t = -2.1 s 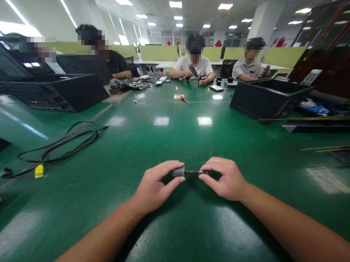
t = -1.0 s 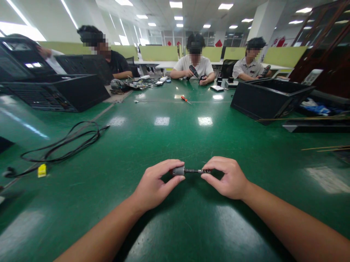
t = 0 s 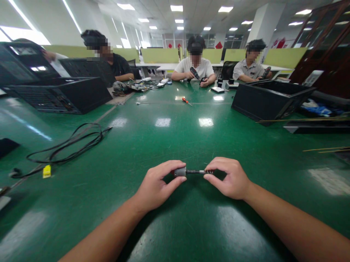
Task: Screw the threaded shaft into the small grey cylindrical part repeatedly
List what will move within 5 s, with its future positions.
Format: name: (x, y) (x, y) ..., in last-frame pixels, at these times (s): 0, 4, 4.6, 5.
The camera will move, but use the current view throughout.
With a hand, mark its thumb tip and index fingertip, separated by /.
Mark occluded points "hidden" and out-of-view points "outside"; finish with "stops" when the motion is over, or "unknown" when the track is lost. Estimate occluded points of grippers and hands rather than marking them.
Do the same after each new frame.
grey cylindrical part with shaft: (184, 172) (126, 181) (186, 174) (187, 175)
black coil spring: (209, 172) (124, 176) (191, 173) (195, 174)
left hand: (184, 178)/(185, 167) (133, 190)/(133, 179) (184, 179)/(190, 171) (185, 180)/(190, 172)
right hand: (206, 176)/(205, 175) (197, 183)/(192, 169) (200, 182)/(196, 158) (198, 185)/(192, 171)

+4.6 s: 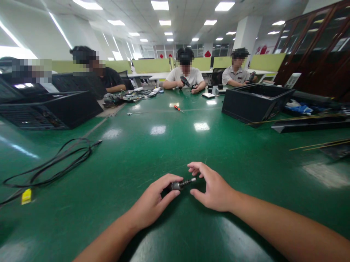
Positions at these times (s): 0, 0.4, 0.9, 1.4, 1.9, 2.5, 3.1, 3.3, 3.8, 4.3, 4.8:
grey cylindrical part with shaft: (179, 185) (180, 187) (182, 191) (182, 192) stops
black coil spring: (184, 183) (188, 185) (192, 190) stops
left hand: (177, 191)/(183, 181) (178, 192)/(183, 183) (181, 198)/(187, 188) (181, 199)/(186, 186) stops
right hand: (194, 192)/(188, 167) (192, 196)/(185, 181) (191, 196)/(187, 186) (189, 197)/(187, 193) stops

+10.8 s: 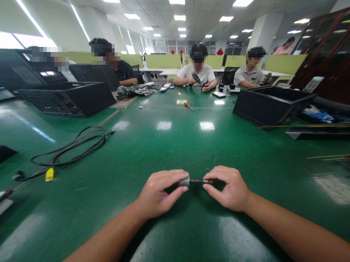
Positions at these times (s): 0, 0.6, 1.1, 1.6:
grey cylindrical part with shaft: (187, 182) (186, 181) (186, 180) (170, 156)
left hand: (184, 188)/(190, 179) (184, 187)/(190, 177) (183, 186)/(190, 177) (170, 163)/(166, 155)
right hand: (206, 186)/(204, 185) (207, 185)/(205, 185) (206, 184)/(205, 184) (207, 180)/(206, 178)

